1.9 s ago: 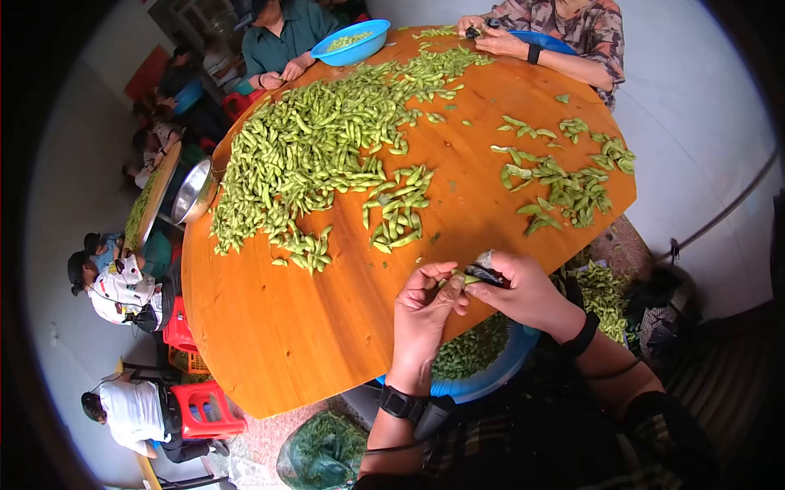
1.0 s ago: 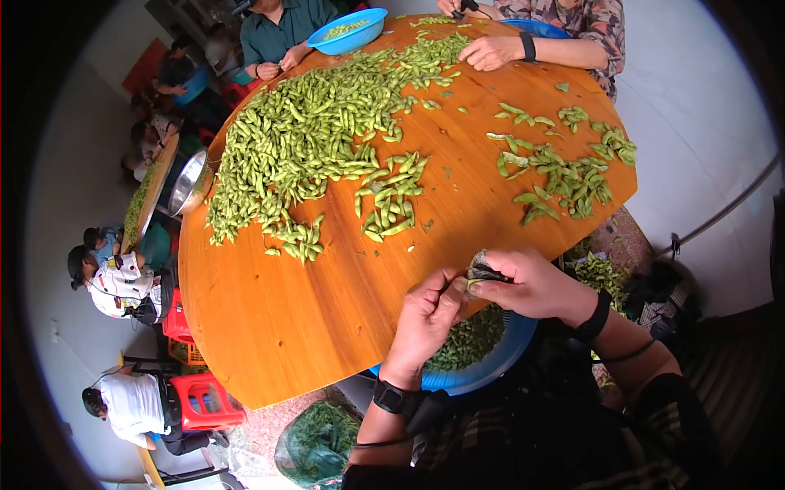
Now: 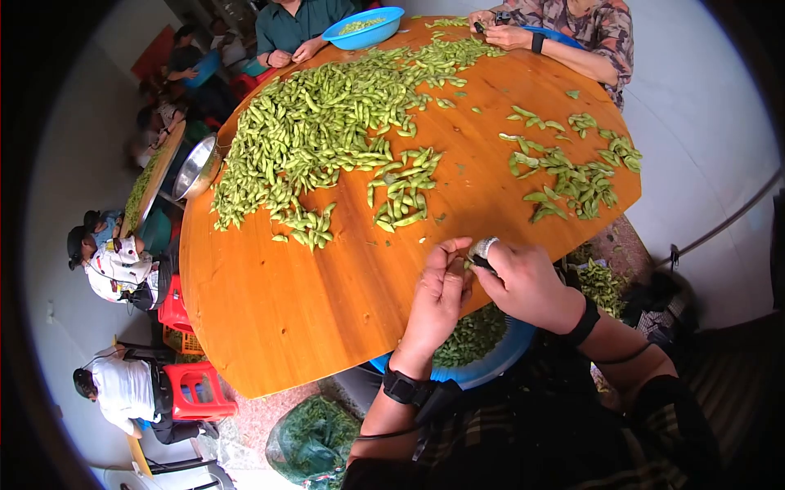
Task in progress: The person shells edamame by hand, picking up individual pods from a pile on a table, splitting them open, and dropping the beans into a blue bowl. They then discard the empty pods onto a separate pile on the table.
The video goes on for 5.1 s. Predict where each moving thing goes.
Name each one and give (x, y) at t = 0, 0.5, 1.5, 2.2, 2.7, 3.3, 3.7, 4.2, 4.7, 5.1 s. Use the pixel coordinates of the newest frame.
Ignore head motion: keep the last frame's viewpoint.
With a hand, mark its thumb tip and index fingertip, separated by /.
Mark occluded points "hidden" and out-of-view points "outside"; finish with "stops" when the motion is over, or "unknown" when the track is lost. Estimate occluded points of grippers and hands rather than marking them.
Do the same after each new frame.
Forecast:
small shelling tool with teal handle: (483, 262) (547, 207) (492, 257) (487, 263) (484, 268) (555, 210) (516, 241) (499, 271) (489, 270) (483, 279)
green edamame pod: (470, 260) (529, 200) hidden hidden hidden hidden hidden hidden hidden hidden
green edamame pod: hidden hidden (468, 254) (463, 266) (452, 266) (526, 201) stops
green edamame pod: hidden hidden (422, 218) (422, 218) (422, 218) (422, 218) (459, 236) (478, 265) (469, 266) (466, 271)
left hand: (460, 260)/(465, 241) (458, 320)/(464, 310) (473, 268)/(469, 235) (463, 272)/(466, 250) (454, 264)/(463, 253) (428, 253)/(426, 242) (453, 253)/(453, 239) (475, 280)/(474, 247) (463, 285)/(460, 254) (462, 289)/(458, 253)
right hand: (479, 273)/(487, 262) (537, 214)/(546, 207) (495, 266)/(493, 277) (491, 268)/(482, 278) (477, 275)/(462, 265) (550, 215)/(548, 219) (516, 245)/(508, 249) (496, 282)/(497, 290) (489, 280)/(485, 288) (485, 284)/(490, 289)

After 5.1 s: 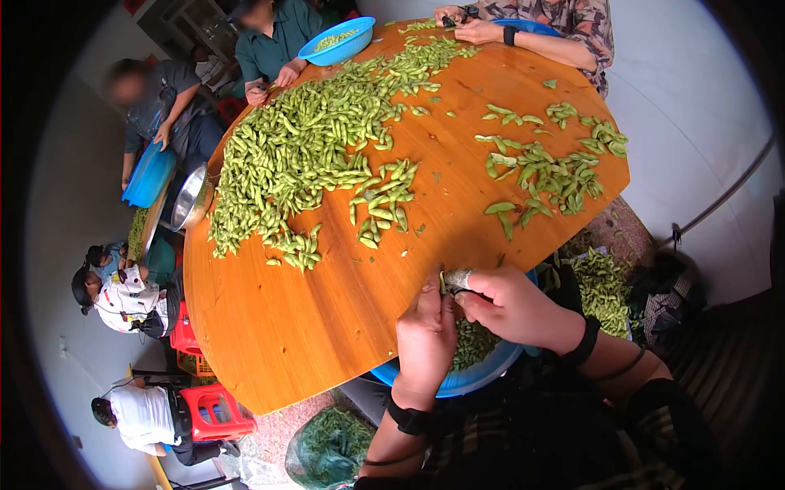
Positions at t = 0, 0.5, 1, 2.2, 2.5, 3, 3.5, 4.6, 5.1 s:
small shelling tool with teal handle: (459, 290) (462, 281) (458, 291) (466, 290) (467, 285) (460, 290) (451, 281) (432, 277) (444, 272)
green edamame pod: (443, 283) (445, 286) (439, 280) (444, 284) (442, 284) (431, 280) (432, 277) (412, 284) (419, 275)
left hand: (444, 300)/(435, 265) (451, 299)/(449, 271) (450, 296)/(440, 263) (451, 295)/(451, 272) (449, 294)/(452, 273) (436, 292)/(431, 277) (440, 291)/(425, 257) (397, 279)/(419, 269) (430, 289)/(431, 270)
right hand: (461, 295)/(468, 299) (462, 290)/(458, 300) (461, 297)/(467, 310) (463, 297)/(455, 298) (465, 299)/(452, 293) (459, 297)/(455, 289) (453, 288)/(453, 299) (431, 288)/(420, 288) (437, 280)/(429, 278)

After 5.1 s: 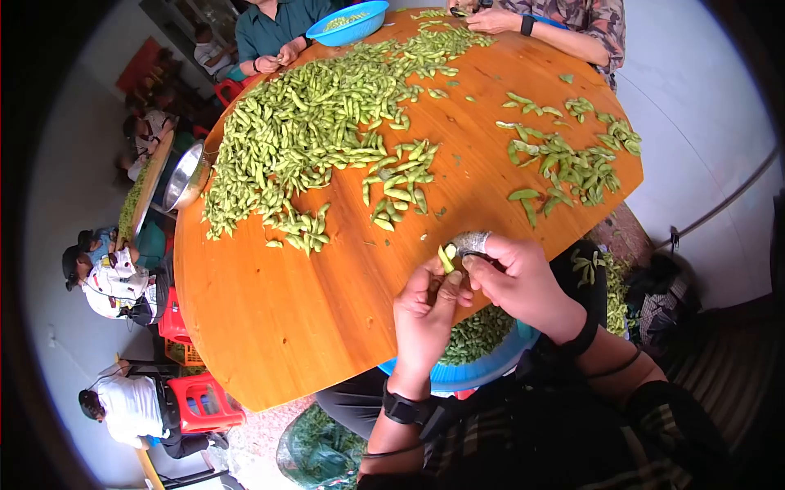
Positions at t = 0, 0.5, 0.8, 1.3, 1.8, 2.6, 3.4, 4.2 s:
small shelling tool with teal handle: (476, 256) (481, 277) (480, 276) (484, 274) (495, 268) (490, 274) (499, 276) (451, 311)
green edamame pod: (446, 258) (454, 262) (453, 264) (450, 273) (471, 267) (473, 290) (473, 292) (520, 205)
left hand: (456, 275)/(457, 255) (459, 280)/(452, 248) (457, 284)/(456, 249) (452, 277)/(461, 259) (455, 274)/(446, 247) (464, 276)/(470, 277) (456, 285)/(472, 282) (462, 351)/(458, 341)
right hand: (468, 264)/(459, 262) (475, 285)/(474, 290) (476, 282)/(468, 277) (474, 286)/(458, 277) (491, 274)/(492, 267) (478, 284)/(489, 278) (488, 295)/(492, 290) (452, 327)/(459, 316)

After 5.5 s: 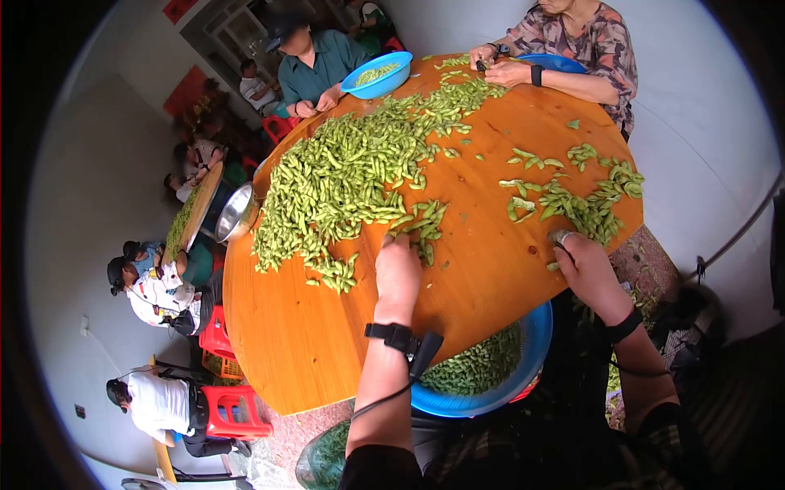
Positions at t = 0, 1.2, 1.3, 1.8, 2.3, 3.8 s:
small shelling tool with teal handle: (563, 249) (468, 318) (466, 320) (463, 317) (468, 334) (478, 318)
green edamame pod: (395, 235) (446, 315) (446, 317) (445, 319) (441, 327) hidden
green edamame pod: hidden (434, 283) (434, 283) (434, 283) (434, 283) (459, 316)
left hand: (411, 247)/(409, 240) (447, 326)/(443, 304) (448, 328)/(443, 308) (437, 319)/(446, 308) (438, 331)/(442, 316) (461, 325)/(461, 308)
right hand: (558, 251)/(562, 247) (461, 325)/(458, 332) (460, 326)/(455, 331) (457, 327)/(449, 326) (457, 338)/(449, 326) (473, 325)/(468, 330)

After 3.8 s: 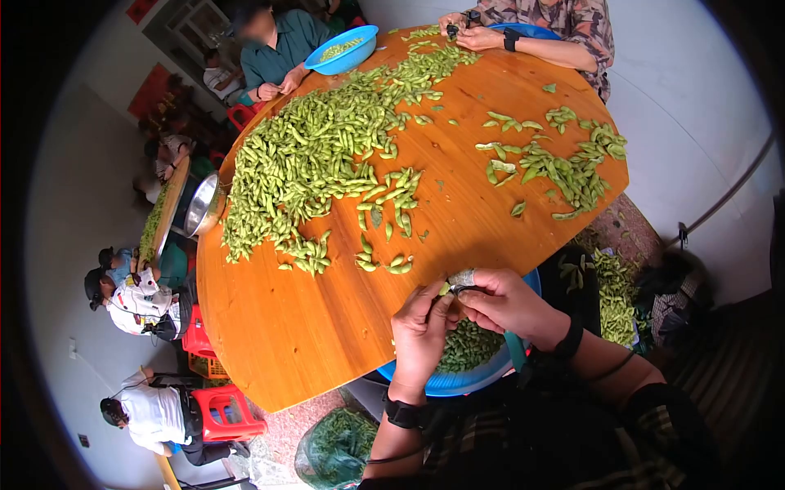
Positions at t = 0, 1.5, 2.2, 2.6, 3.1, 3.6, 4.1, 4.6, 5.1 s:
small shelling tool with teal handle: (466, 289) (457, 279) (453, 291) (513, 224) (480, 262) (485, 260) (468, 298) stops
green edamame pod: (445, 288) (428, 282) (440, 287) (490, 222) (453, 262) (459, 257) (471, 238) stops
green edamame pod: (399, 268) (399, 268) (399, 268) (399, 268) (430, 278) (427, 292) (445, 297) (450, 303) (447, 298)
left hand: (448, 298)/(446, 280) (414, 282)/(419, 269) (434, 291)/(441, 287) (445, 321)/(454, 310) (438, 286)/(430, 279) (433, 295)/(432, 283) (447, 309)/(437, 276) (454, 310)/(453, 284) (449, 298)/(454, 279)
right hand: (461, 297)/(456, 303) (444, 292)/(446, 282) (443, 294)/(458, 287) (507, 229)/(520, 226) (472, 267)/(487, 262) (483, 269)/(484, 268) (463, 304)/(461, 311) (470, 303)/(466, 313) (466, 303)/(459, 309)

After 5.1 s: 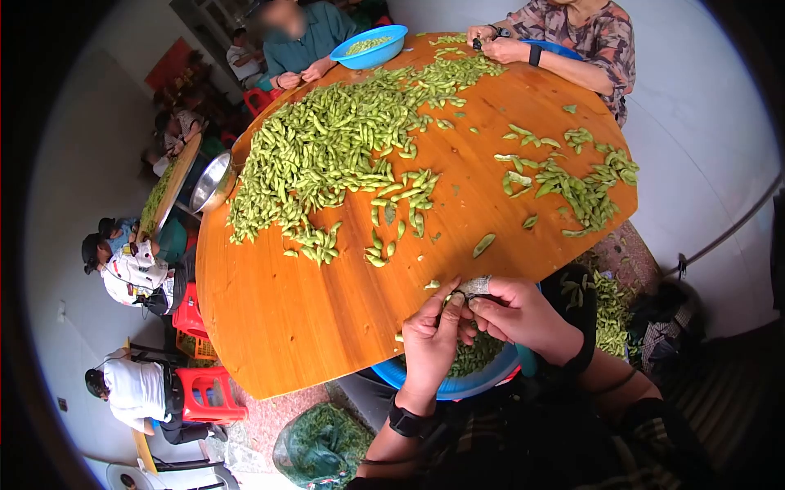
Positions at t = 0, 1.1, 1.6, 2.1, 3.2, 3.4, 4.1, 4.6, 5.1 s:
small shelling tool with teal handle: (481, 299) (490, 300) (538, 244) (542, 242) (538, 241) (551, 226) (475, 293) (479, 291) (480, 303)
green edamame pod: (457, 299) (470, 304) (516, 246) (510, 251) stops
green edamame pod: (374, 260) (374, 260) (374, 260) (374, 260) (374, 260) (375, 252) (452, 287) (457, 292) (457, 297)
left hand: (458, 300)/(464, 282) (467, 308)/(472, 301) (474, 352)/(482, 343) (430, 299)/(426, 291) (411, 294)/(410, 272) (378, 269)/(378, 258) (450, 299)/(449, 275) (457, 303)/(459, 287) (450, 301)/(454, 284)
right hand: (474, 306)/(467, 312) (477, 304)/(488, 305) (529, 249)/(543, 249) (533, 249)/(540, 245) (530, 245)/(545, 246) (547, 230)/(552, 231) (472, 299)/(475, 311) (476, 299)/(469, 302) (473, 308)/(462, 297)

